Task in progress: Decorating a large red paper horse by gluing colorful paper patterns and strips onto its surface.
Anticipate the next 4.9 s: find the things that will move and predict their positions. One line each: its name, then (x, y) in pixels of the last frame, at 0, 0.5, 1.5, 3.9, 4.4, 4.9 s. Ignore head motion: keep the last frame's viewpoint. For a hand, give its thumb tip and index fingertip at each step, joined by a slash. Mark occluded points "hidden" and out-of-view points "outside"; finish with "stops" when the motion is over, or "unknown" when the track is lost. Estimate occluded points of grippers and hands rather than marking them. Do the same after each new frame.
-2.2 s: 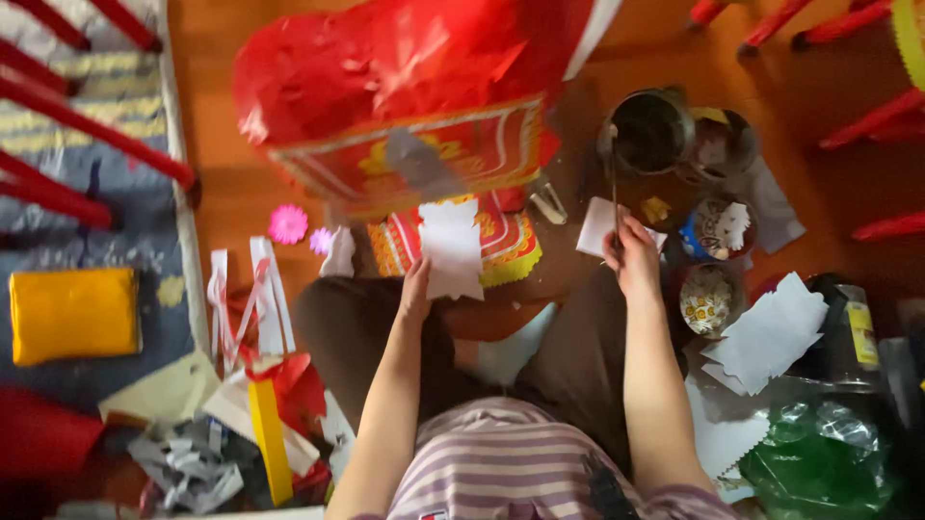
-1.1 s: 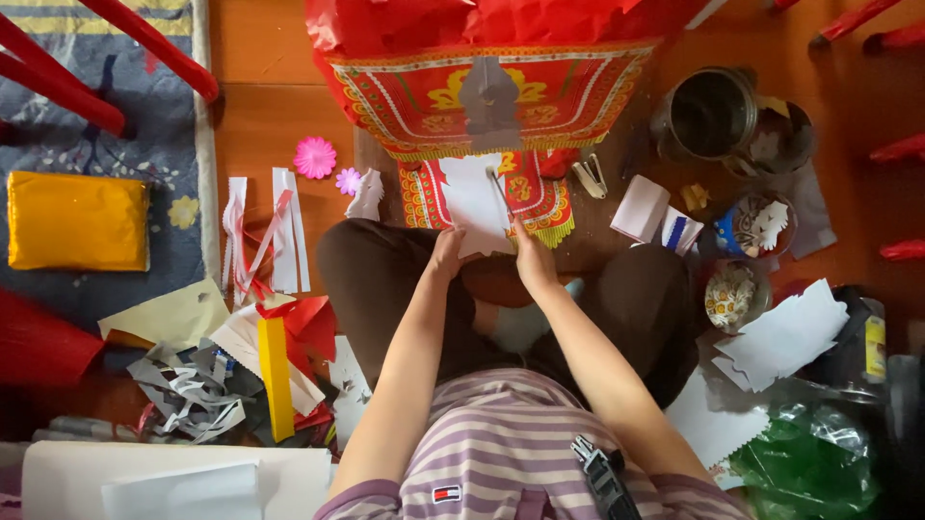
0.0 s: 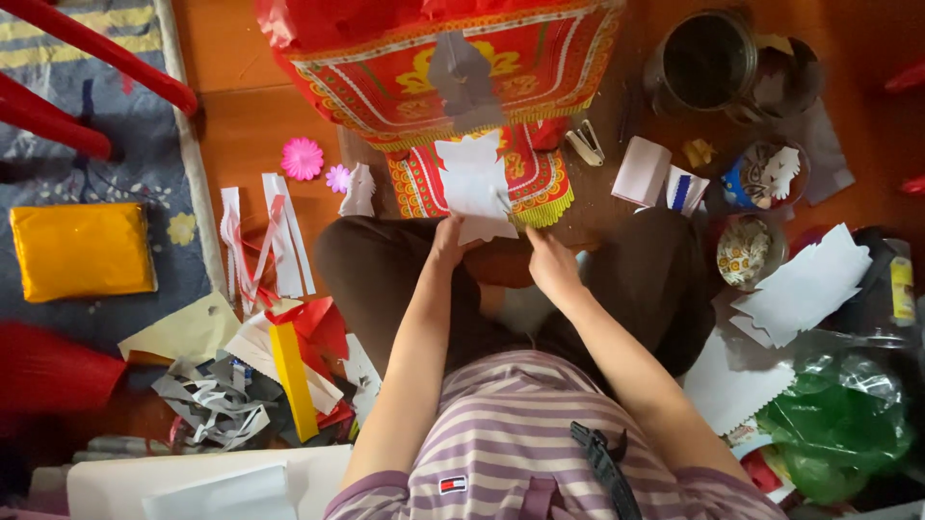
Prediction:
pink and green paper cutout with white back: (476, 185) (479, 183) (479, 189) (495, 196) stops
thin glue spreading stick: (513, 217) (527, 217) (541, 214) hidden hidden hidden
left hand: (467, 212)/(468, 212) (469, 214)/(468, 217) (470, 214)/(470, 218) (482, 225)/(489, 211) (484, 227)/(492, 214) (485, 227)/(490, 221)
right hand: (539, 250)/(527, 227) (553, 244)/(538, 227) (550, 239)/(554, 222) unknown

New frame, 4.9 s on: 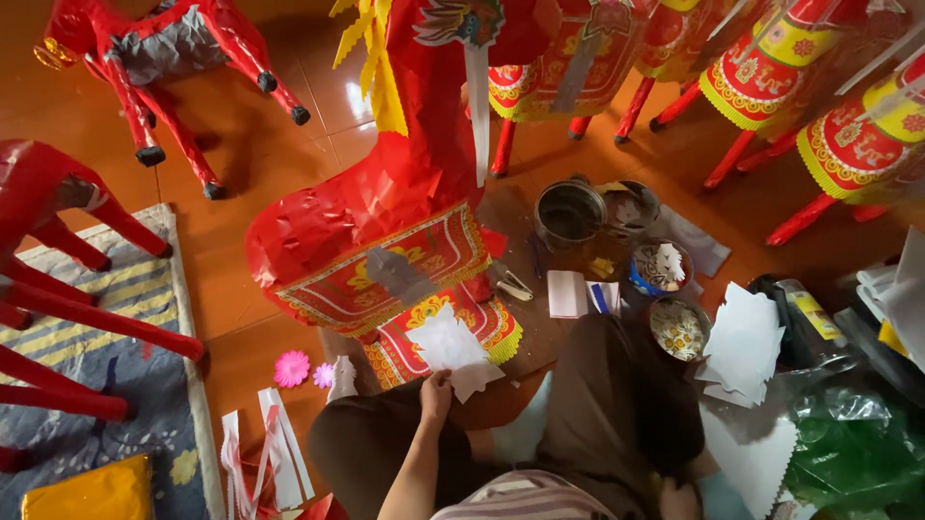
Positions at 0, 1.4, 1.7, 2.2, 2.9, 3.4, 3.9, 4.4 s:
pink and green paper cutout with white back: (452, 350) (366, 327) (317, 280) (316, 196) (324, 199) (323, 202) (335, 218) (334, 224)
left hand: (449, 375)/(453, 369) (354, 353)/(346, 347) (293, 309)/(288, 303) (282, 223)/(254, 176) (293, 221)/(286, 197) (307, 222)/(289, 202) stops
right hand: (659, 468)/(671, 493) (369, 329)/(378, 330) (351, 267)/(351, 268) (346, 173)/(331, 156) (350, 186)/(350, 181) (343, 186)/(347, 187) (271, 180)/(291, 186) (238, 189)/(256, 196)

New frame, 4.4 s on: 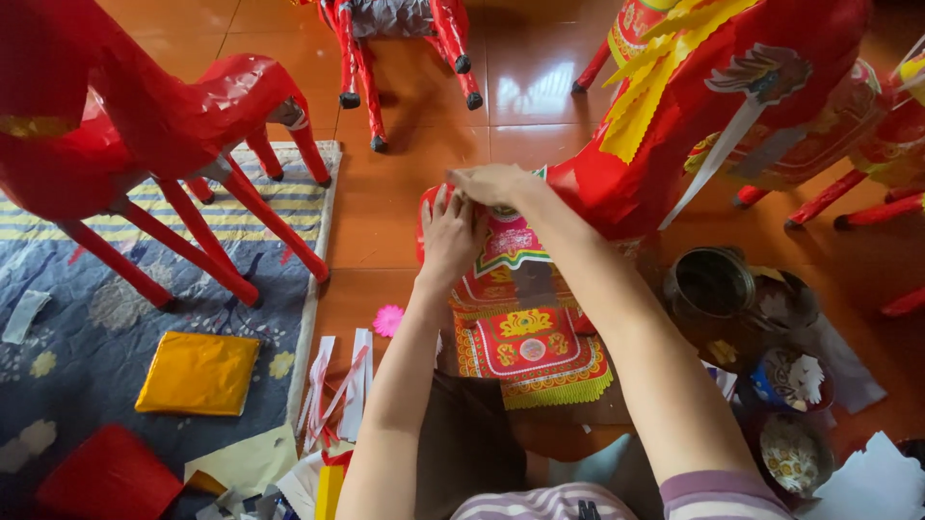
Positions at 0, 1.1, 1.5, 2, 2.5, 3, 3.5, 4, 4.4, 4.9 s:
large red paper horse: (571, 195) (571, 195) (571, 195) (571, 195) (571, 195) (571, 195) (571, 195) (493, 216) (533, 236) (530, 248)
pink and green paper cutout with white back: (504, 224) (498, 209) (501, 209) (486, 211) stops
left hand: (486, 216)/(471, 191) (488, 269)/(472, 197) (484, 271)/(467, 201) (479, 277)/(453, 211) (567, 303)/(565, 267) (554, 325)/(553, 295) (453, 376)/(449, 368) (454, 374)/(452, 374) (527, 379)/(509, 356) (523, 393)/(507, 384)
right hand: (449, 168)/(451, 176) (522, 258)/(518, 204) (535, 257)/(528, 209) (557, 273)/(545, 243) (566, 448)/(562, 431) (575, 422)/(573, 407) (586, 328)/(601, 302) (545, 331)/(558, 314) (509, 380)/(517, 356) (556, 312)/(557, 315)

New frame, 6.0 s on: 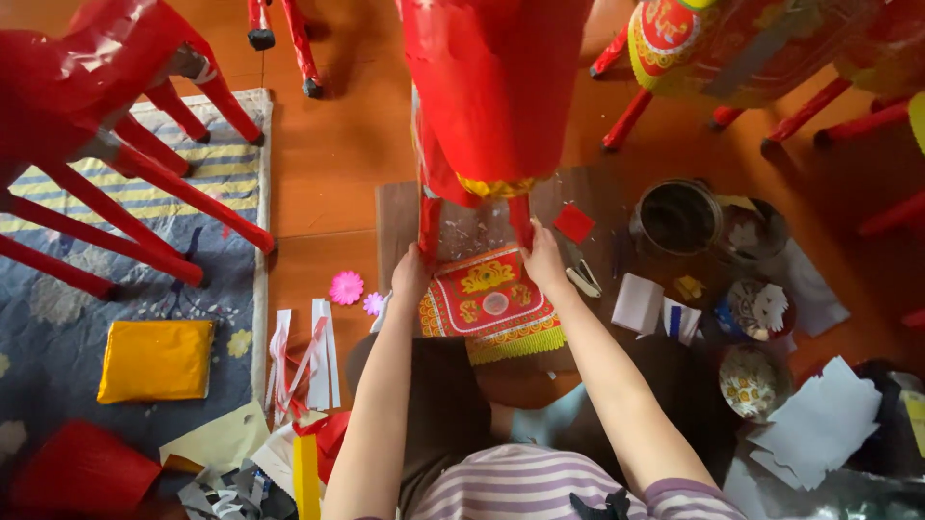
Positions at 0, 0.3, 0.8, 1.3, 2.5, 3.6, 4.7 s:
large red paper horse: (480, 108) (463, 141) stops
thin glue spreading stick: hidden hidden hidden (726, 264) (726, 264) hidden (680, 237)
rounded red and yellow paper bib with white back: (773, 494) (773, 494) (773, 494) outside outside (893, 511) (508, 326)
left hand: (430, 267)/(419, 254) (433, 329)/(431, 323) (435, 336)/(437, 329) (443, 342)/(441, 335) (454, 344)/(450, 335) (523, 357)/(520, 350) (459, 351)/(441, 324)
right hand: (519, 248)/(530, 218) (549, 323)/(553, 305) (754, 446)/(756, 453) outside outside outside (667, 243)/(669, 246)

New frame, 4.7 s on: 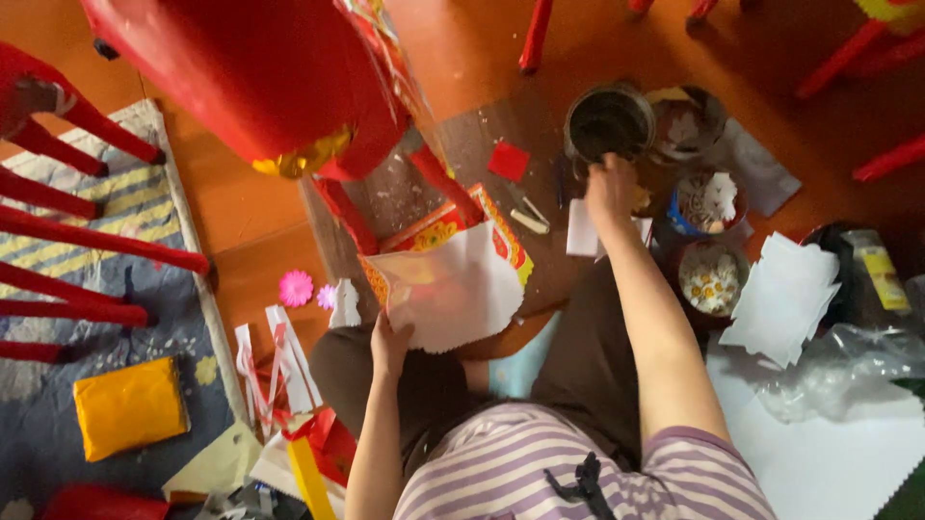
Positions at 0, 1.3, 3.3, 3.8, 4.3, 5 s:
thin glue spreading stick: (603, 153) (558, 218) (395, 331) (412, 354) (488, 276) (525, 285)
left hand: (413, 325)/(390, 303) (405, 331)/(392, 319) (376, 300)/(390, 304) (384, 304)/(385, 302) (397, 312)/(383, 297) (400, 312)/(384, 295)
right hand: (590, 163)/(595, 166) (566, 226)/(556, 227) (417, 345)/(410, 335) (453, 373)/(440, 361) (519, 306)/(510, 289) (535, 301)/(530, 291)

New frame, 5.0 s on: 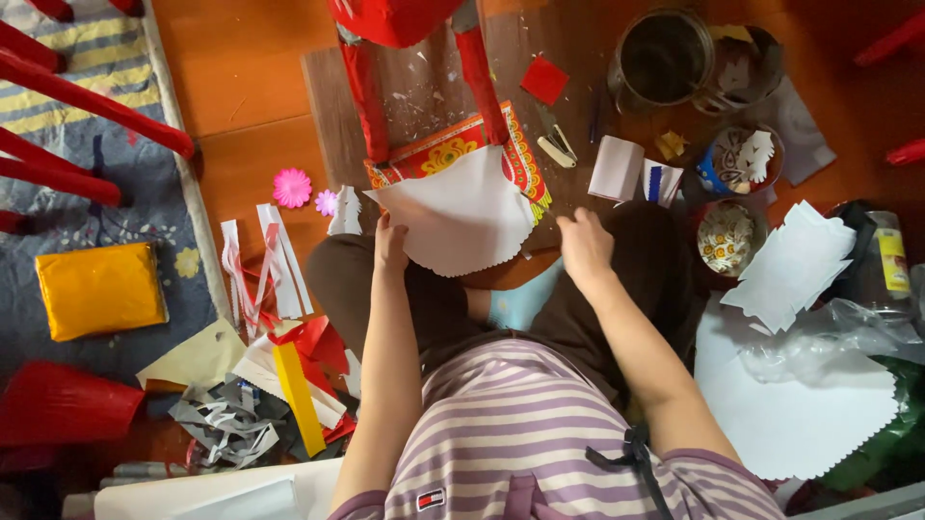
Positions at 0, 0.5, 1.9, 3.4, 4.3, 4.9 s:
rounded red and yellow paper bib with white back: (460, 214) (460, 216) (469, 285) (408, 74) (365, 74) (407, 80)
left hand: (409, 230)/(392, 211) (416, 225)/(403, 207) (396, 209)/(408, 204) outside outside outside
right hand: (564, 233)/(560, 223) (664, 169)/(659, 161) (457, 264)/(460, 265) outside outside outside

